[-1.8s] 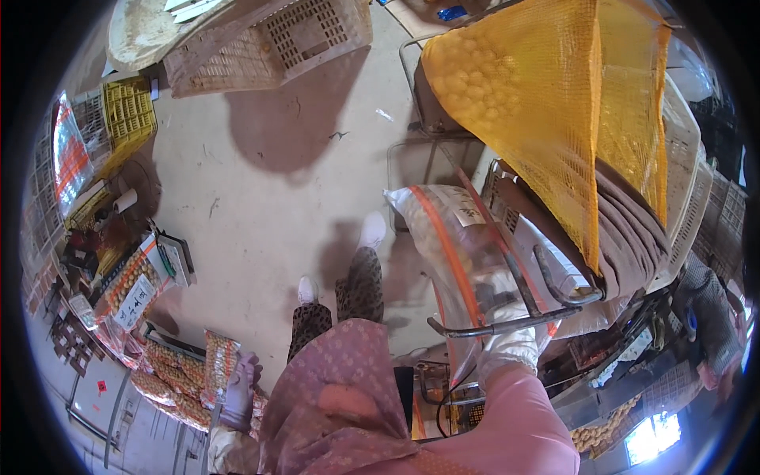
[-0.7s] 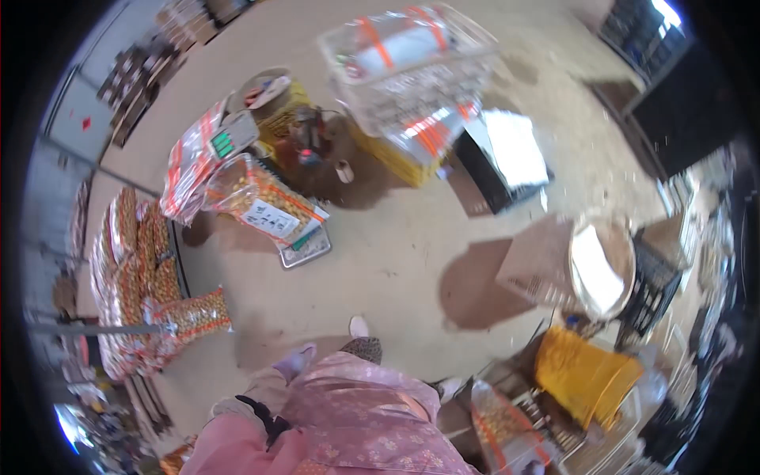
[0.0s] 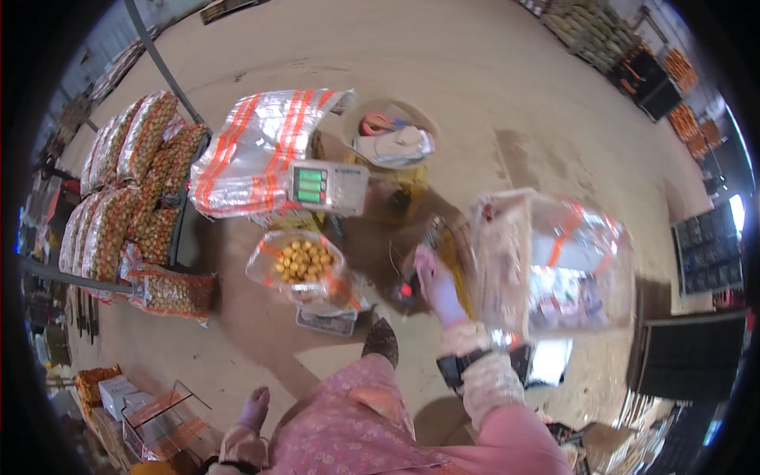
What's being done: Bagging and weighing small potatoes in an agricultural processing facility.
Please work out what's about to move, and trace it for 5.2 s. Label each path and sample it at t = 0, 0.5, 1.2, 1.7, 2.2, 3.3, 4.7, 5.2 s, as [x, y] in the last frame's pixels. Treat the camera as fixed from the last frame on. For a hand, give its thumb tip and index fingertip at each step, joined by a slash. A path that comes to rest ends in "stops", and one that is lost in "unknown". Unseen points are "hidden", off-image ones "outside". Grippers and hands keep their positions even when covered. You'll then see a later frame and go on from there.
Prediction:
clear orange-striped bag of potatoes: [304, 271] [304, 271] [304, 271] [304, 271] [304, 271] [304, 271] [294, 285] [310, 285]
white paper label: [389, 147] [375, 143] [360, 126] [295, 273] [303, 274] [300, 278] [300, 278] [307, 279]
red portable bag sewing machine: [418, 264] [418, 264] [418, 264] [418, 264] [418, 264] [414, 258] [351, 229] [338, 234]
left hand: [263, 399]/[264, 395] [286, 440]/[278, 432] [256, 363]/[256, 360] [219, 319]/[223, 317] [227, 309]/[228, 307] [225, 281]/[227, 271] [335, 264]/[336, 261] [276, 280]/[280, 258]
right hand: [416, 263]/[415, 253] [360, 154]/[359, 149] [378, 128]/[377, 127] [313, 272]/[313, 276] [321, 281]/[339, 274] [414, 260]/[422, 258] [343, 262]/[347, 246] [327, 259]/[338, 246]

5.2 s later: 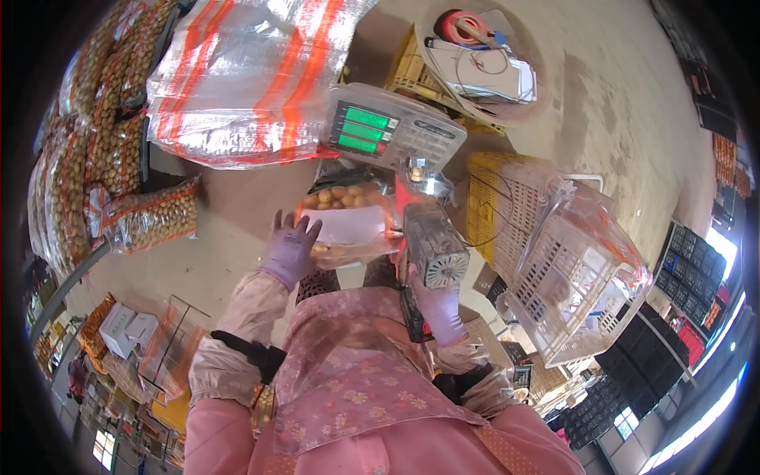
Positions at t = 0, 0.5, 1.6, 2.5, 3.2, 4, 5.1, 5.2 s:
clear orange-striped bag of potatoes: [344, 223] [334, 224] [356, 214] [289, 223] [295, 221] [337, 229] [376, 214] [363, 216]
white paper label: [347, 226] [334, 225] [358, 222] hidden hidden [337, 229] [384, 220] [368, 220]
red portable bag sewing machine: [427, 243] [386, 239] [293, 250] [295, 252] [331, 262] [494, 241] [504, 214] [504, 214]
left hand: [319, 255]/[322, 223] [293, 263]/[307, 250] [256, 289]/[256, 274] [264, 281]/[288, 258] [297, 288]/[325, 261] [281, 295]/[282, 292] [306, 215]/[315, 210] [311, 218]/[321, 213]
right hand: [406, 271]/[419, 247] [375, 270]/[388, 248] [291, 291]/[295, 277] [311, 268]/[300, 274] [364, 275]/[349, 275] [501, 247]/[497, 252] [397, 208]/[396, 199] [405, 207]/[400, 204]

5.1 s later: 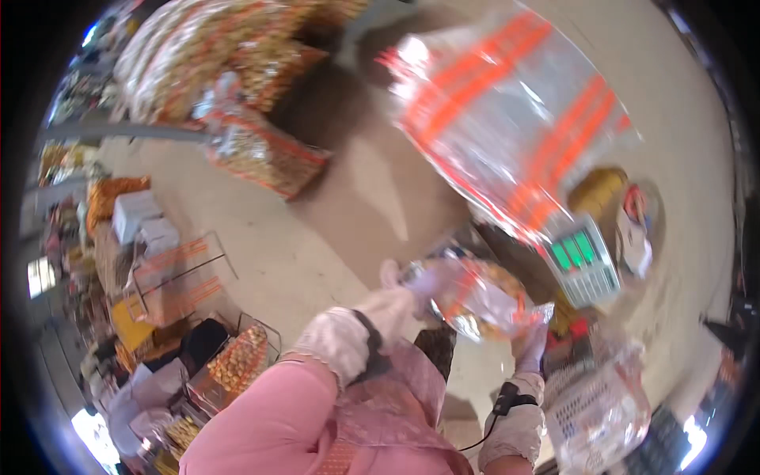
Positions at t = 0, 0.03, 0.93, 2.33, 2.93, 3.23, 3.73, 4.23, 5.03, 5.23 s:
clear orange-striped bag of potatoes: [481, 297] [470, 293] [275, 301] [228, 246] [234, 240] [232, 234] [213, 233] [231, 175] [293, 59] [329, 27]
clear orange-striped bag of potatoes: [267, 152] [267, 152] [267, 152] [262, 162] [269, 207] [265, 251] [331, 205] [354, 104] outside outside
white paper label: [484, 305] [473, 299] [281, 327] [233, 266] [237, 257] [236, 249] hidden hidden hidden hidden
left hand: [449, 271]/[453, 270] [455, 277]/[459, 276] [191, 321]/[207, 330] [176, 278]/[181, 278] [182, 269]/[187, 271] [183, 265]/[186, 274] [179, 263]/[180, 265] [195, 162]/[195, 168] outside/[299, 3] outside
right hand: [520, 306]/[518, 297] [527, 308]/[521, 303] [290, 329]/[297, 333] [212, 172]/[217, 179] [193, 232]/[190, 247] [195, 298]/[198, 318] [249, 233]/[260, 240] [339, 86]/[343, 104] outside outside

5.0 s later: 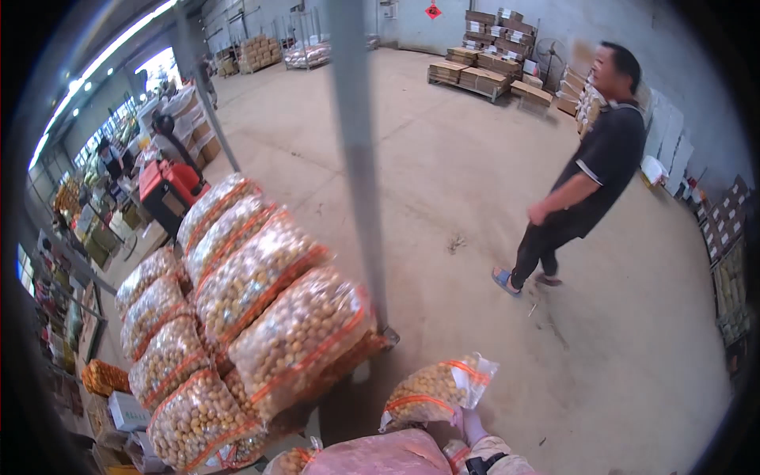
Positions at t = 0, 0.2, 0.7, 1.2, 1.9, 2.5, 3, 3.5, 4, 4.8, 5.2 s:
clear orange-striped bag of potatoes: [291, 462] [325, 436] [402, 366] [462, 258] [452, 148] [423, 107] [393, 85] [376, 77] [370, 61] [369, 52] [368, 47]
clear orange-striped bag of potatoes: [437, 392] [476, 373] [546, 329] [560, 273] [527, 162] [481, 102] [443, 85] [420, 76] [411, 65] [403, 54] [399, 52]
white paper label: hidden hidden hidden hidden [453, 150] [424, 108] [394, 85] [378, 77] [370, 61] [370, 52] [369, 47]
left hand: [298, 448]/[292, 452] [335, 423]/[328, 429] [409, 383]/[397, 390] [445, 266]/[447, 268] [441, 145]/[439, 146] [404, 102]/[405, 103] [386, 82]/[385, 82] [371, 74]/[372, 74] [366, 59]/[366, 59] [366, 51]/[365, 52] [366, 46]/[365, 47]
right hand: [454, 406]/[450, 419] [488, 382]/[484, 395] [575, 325]/[578, 333] [586, 271]/[586, 277] [546, 163]/[548, 165] [494, 99]/[495, 99] [458, 79]/[458, 81] [433, 71]/[433, 71] [421, 61]/[420, 61] [409, 50]/[409, 51] [405, 50]/[405, 49]

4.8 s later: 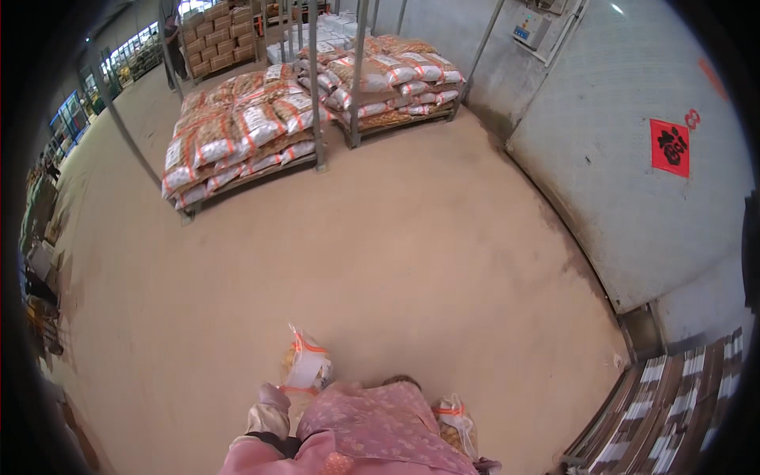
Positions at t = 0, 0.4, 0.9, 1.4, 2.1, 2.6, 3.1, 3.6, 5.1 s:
clear orange-striped bag of potatoes: [305, 363] [352, 241] [385, 157] [394, 110] hidden hidden hidden hidden hidden
clear orange-striped bag of potatoes: [455, 427] [479, 296] [480, 154] [466, 88] [444, 37] [419, 46] [412, 55] [411, 61] [385, 54]
white paper label: [306, 369] [354, 247] [388, 160] [394, 111] hidden hidden hidden hidden hidden
left hand: [275, 393]/[270, 391] [326, 256]/[324, 258] [363, 163]/[364, 162] [372, 107]/[374, 108] [423, 80]/[418, 84] [405, 67]/[403, 72] [407, 59]/[410, 65] [409, 70]/[409, 72] [371, 59]/[366, 67]
right hand: [483, 448]/[480, 449] [501, 336]/[501, 340] [513, 195]/[512, 193] [493, 115]/[493, 117] [465, 31]/[469, 32] [430, 30]/[428, 33] [411, 51]/[410, 52] [406, 56]/[407, 59] [387, 60]/[387, 57]

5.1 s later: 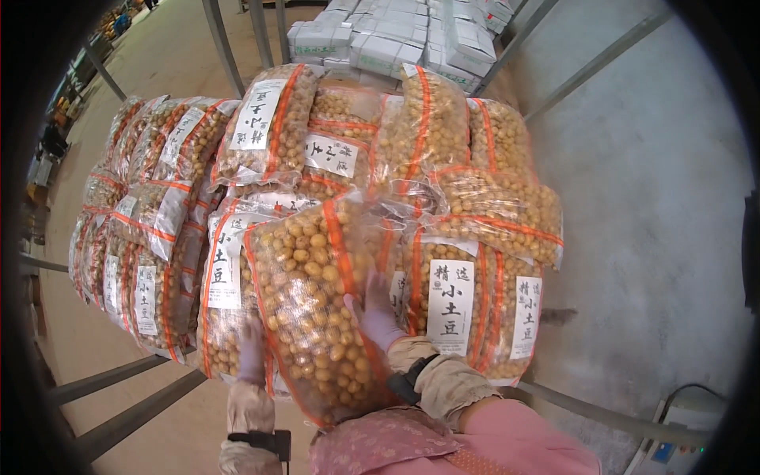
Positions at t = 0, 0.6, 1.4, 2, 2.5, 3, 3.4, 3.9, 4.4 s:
clear orange-striped bag of potatoes: [321, 309] [313, 299] [364, 118] [351, 109] [349, 112] [348, 111] [347, 122] [344, 128] [344, 128]
left hand: [253, 323]/[248, 317] [254, 313]/[272, 312] [307, 54]/[321, 61] [341, 150]/[335, 130] [319, 172]/[326, 147] [313, 174]/[313, 171] [310, 201]/[310, 198] [302, 241]/[302, 229] [268, 405]/[259, 398]
right hand: [343, 300]/[368, 271] [374, 276]/[362, 282] [430, 83]/[414, 87] [352, 152]/[365, 133] [377, 169]/[372, 154] [377, 176]/[376, 176] [377, 205]/[378, 206] [378, 267]/[380, 249] [410, 357]/[406, 340]

